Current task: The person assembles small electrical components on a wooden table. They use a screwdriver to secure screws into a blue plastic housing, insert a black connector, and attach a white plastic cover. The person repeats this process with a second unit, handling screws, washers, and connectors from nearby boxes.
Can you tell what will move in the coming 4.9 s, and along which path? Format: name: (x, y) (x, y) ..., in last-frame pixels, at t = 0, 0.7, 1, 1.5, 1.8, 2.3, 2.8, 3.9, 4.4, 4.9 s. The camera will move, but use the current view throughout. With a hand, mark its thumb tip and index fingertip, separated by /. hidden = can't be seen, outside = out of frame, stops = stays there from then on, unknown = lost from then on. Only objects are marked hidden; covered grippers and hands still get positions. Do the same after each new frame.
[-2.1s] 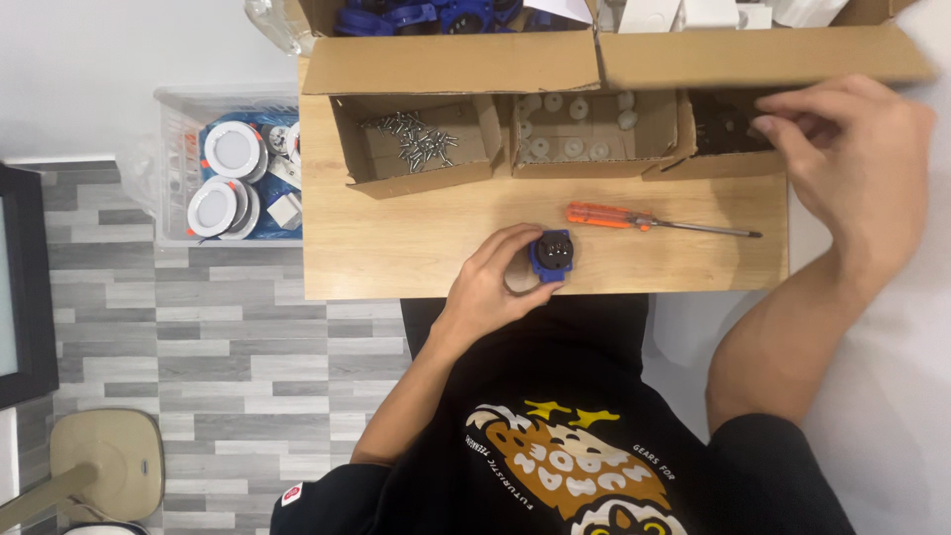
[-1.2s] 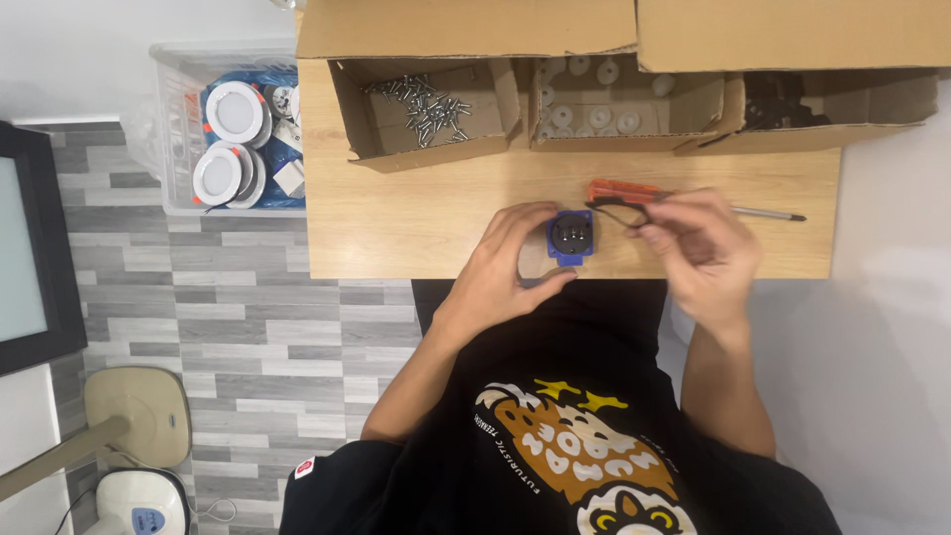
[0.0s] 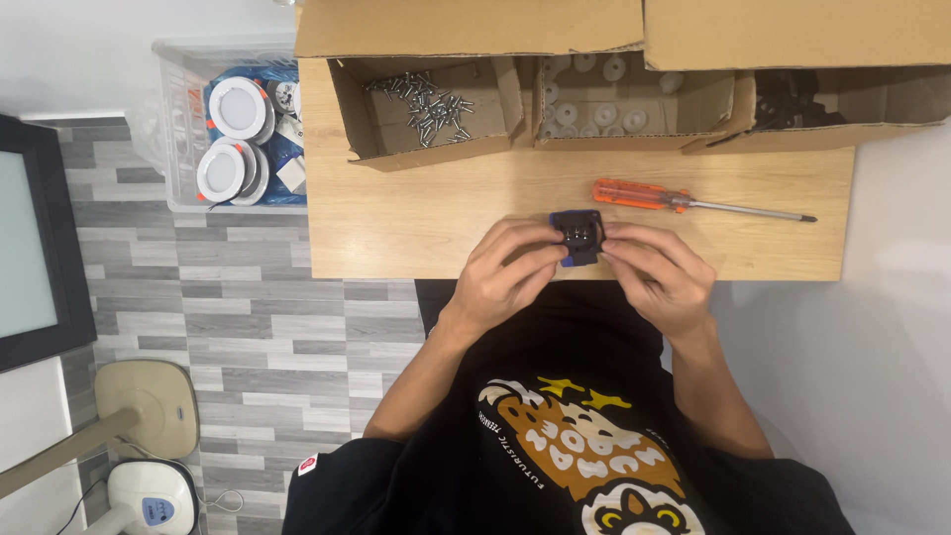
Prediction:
blue socket with black connector core: (576, 238) (575, 239) (575, 239) (577, 241) (577, 239) (574, 241) (571, 244) (559, 246) (546, 253) (544, 253)
black rubber gasket: (581, 238) (578, 233) (576, 233) (578, 233) (577, 235) (574, 240) (572, 243) (563, 245) (552, 252) (551, 254)
left hand: (558, 249)/(568, 252) (561, 247)/(568, 248) (562, 248)/(569, 247) (563, 246)/(570, 244) (563, 252)/(565, 250) (557, 258)/(560, 258) (575, 273)/(550, 241) (570, 276)/(544, 233) (558, 283)/(526, 234) (556, 287)/(523, 231)
right hand: (601, 241)/(600, 241) (596, 238)/(596, 238) (597, 238)/(595, 238) (592, 238)/(591, 236) (591, 244)/(591, 244) (593, 251)/(593, 255) (588, 257)/(589, 257) (656, 218)/(666, 196) unknown

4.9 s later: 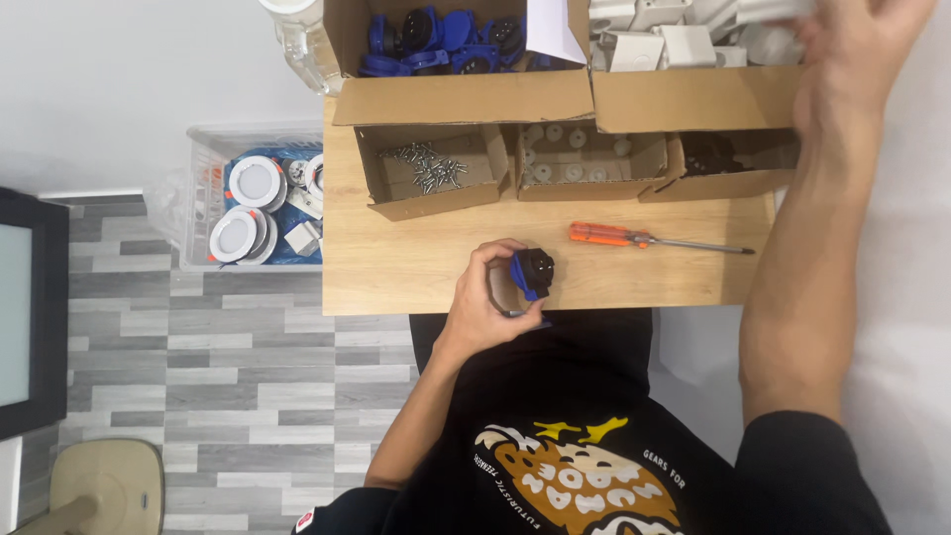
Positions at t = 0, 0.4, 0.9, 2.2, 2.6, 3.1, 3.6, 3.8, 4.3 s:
blue socket with black connector core: (530, 273) (506, 272) (478, 251) (541, 276) stops
black rubber gasket: (536, 272) (512, 270) (484, 251) hidden hidden hidden hidden hidden hidden
white plastic housing: (776, 9) (663, 217) (541, 280) (545, 286) (544, 286) (539, 281) (534, 285) stops
left hand: (542, 302)/(512, 253) (522, 303)/(494, 246) (482, 275)/(467, 241) (550, 302)/(555, 260) (550, 306)/(555, 264) (549, 305)/(552, 267) (555, 305)/(549, 268) (564, 299)/(539, 263) (550, 303)/(538, 260)
right hand: outside (641, 265)/(672, 180) (537, 304)/(547, 256) (533, 300)/(546, 254) (531, 302)/(546, 255) (543, 313)/(546, 247) (566, 157)/(555, 156) (563, 144)/(594, 182) (578, 151)/(590, 136)

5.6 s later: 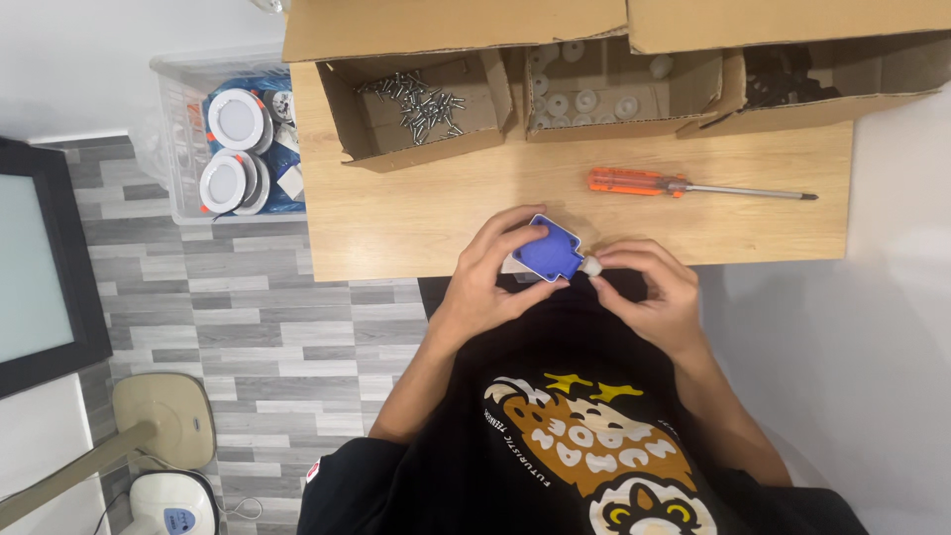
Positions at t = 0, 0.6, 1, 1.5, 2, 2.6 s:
blue socket with black connector core: (550, 250) (548, 255) (549, 260) (562, 280) (555, 274) (550, 252)
white plastic housing: (547, 251) (545, 253) (549, 254) (561, 259) (555, 269) (547, 251)
left hand: (567, 280)/(549, 227) (572, 280)/(538, 232) (577, 283)/(539, 238) (585, 295)/(549, 267) (581, 296)/(541, 250) (577, 273)/(537, 231)
right hand: (586, 276)/(597, 259) (583, 270)/(588, 258) (587, 270)/(593, 256) (612, 268)/(605, 263) (589, 297)/(602, 264) (614, 233)/(632, 193)

